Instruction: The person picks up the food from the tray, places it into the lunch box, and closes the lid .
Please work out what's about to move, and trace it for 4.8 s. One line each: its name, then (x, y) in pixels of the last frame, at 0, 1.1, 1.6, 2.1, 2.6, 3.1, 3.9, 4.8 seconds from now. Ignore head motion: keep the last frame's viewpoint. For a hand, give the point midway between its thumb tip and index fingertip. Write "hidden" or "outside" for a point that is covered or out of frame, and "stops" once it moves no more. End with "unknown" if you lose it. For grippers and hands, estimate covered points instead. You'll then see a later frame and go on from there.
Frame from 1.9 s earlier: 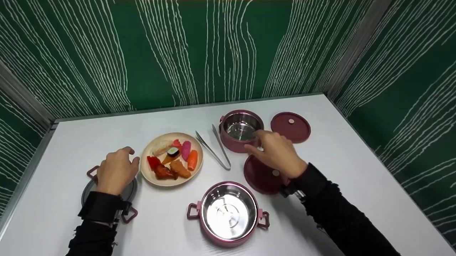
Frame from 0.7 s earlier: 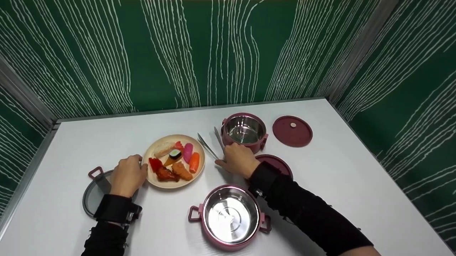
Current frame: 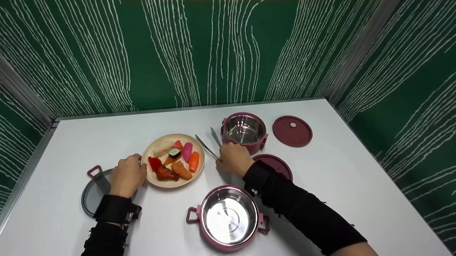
metal tongs: (213, 148) (213, 149) (216, 149) (218, 148) (220, 149) (220, 147) (207, 162) (199, 166)
right hand: (231, 160) (232, 159) (233, 161) (235, 154) (234, 151) (236, 149) (224, 166) (215, 170)

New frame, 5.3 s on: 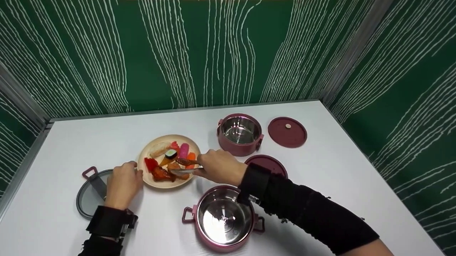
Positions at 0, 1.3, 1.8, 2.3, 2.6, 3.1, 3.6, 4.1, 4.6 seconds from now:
metal tongs: (191, 166) (191, 166) (193, 166) (194, 165) (195, 163) (196, 162) (196, 161) (196, 159) (198, 157)
golden fried chicken piece: (177, 171) (178, 168) (179, 166) (180, 166) (180, 164) (181, 162) (180, 161) (180, 159) (181, 157)
right hand: (207, 171) (207, 170) (206, 169) (209, 168) (211, 168) (212, 168) (212, 167) (212, 164) (213, 162)

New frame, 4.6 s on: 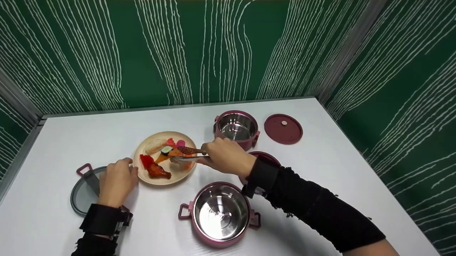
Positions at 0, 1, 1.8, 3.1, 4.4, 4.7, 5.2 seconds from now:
metal tongs: (195, 154) (199, 145) (221, 130) (247, 124) (244, 131) stops
golden fried chicken piece: (177, 154) (180, 144) (203, 126) (234, 117) (232, 129) stops
left hand: (143, 163) (160, 146) (201, 136) (234, 127) stops
right hand: (210, 159) (217, 150) (236, 135) (264, 130) (257, 138) stops

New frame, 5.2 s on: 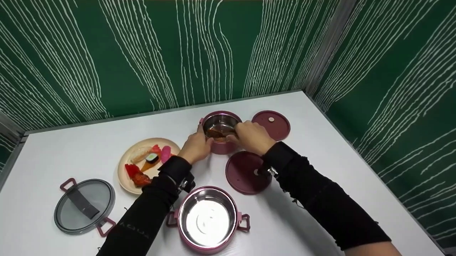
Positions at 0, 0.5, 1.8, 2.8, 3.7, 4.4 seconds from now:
metal tongs: (228, 132) (228, 128) (202, 148) (189, 160) (183, 160) (182, 162)
left hand: (215, 129) (206, 126) (143, 151) (132, 172) stops
right hand: (242, 137) (243, 133) (220, 154) (204, 163) (199, 164) (198, 165)

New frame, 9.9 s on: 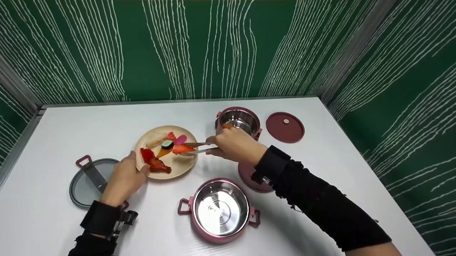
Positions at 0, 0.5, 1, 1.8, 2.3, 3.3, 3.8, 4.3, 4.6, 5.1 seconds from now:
metal tongs: (201, 148) (205, 143) (213, 132) (244, 114) (249, 120) (249, 125) (248, 124) (248, 125) (249, 125) (252, 122)
orange salmon sushi: (183, 149) (186, 144) (194, 131) (229, 110) (237, 116) (239, 122) (238, 123) (237, 123) (237, 125) (236, 127)
left hand: (149, 156) (154, 151) (176, 137) (221, 126) (233, 126) (236, 130) stops
right hand: (217, 149) (222, 146) (232, 136) (259, 119) (263, 124) stops

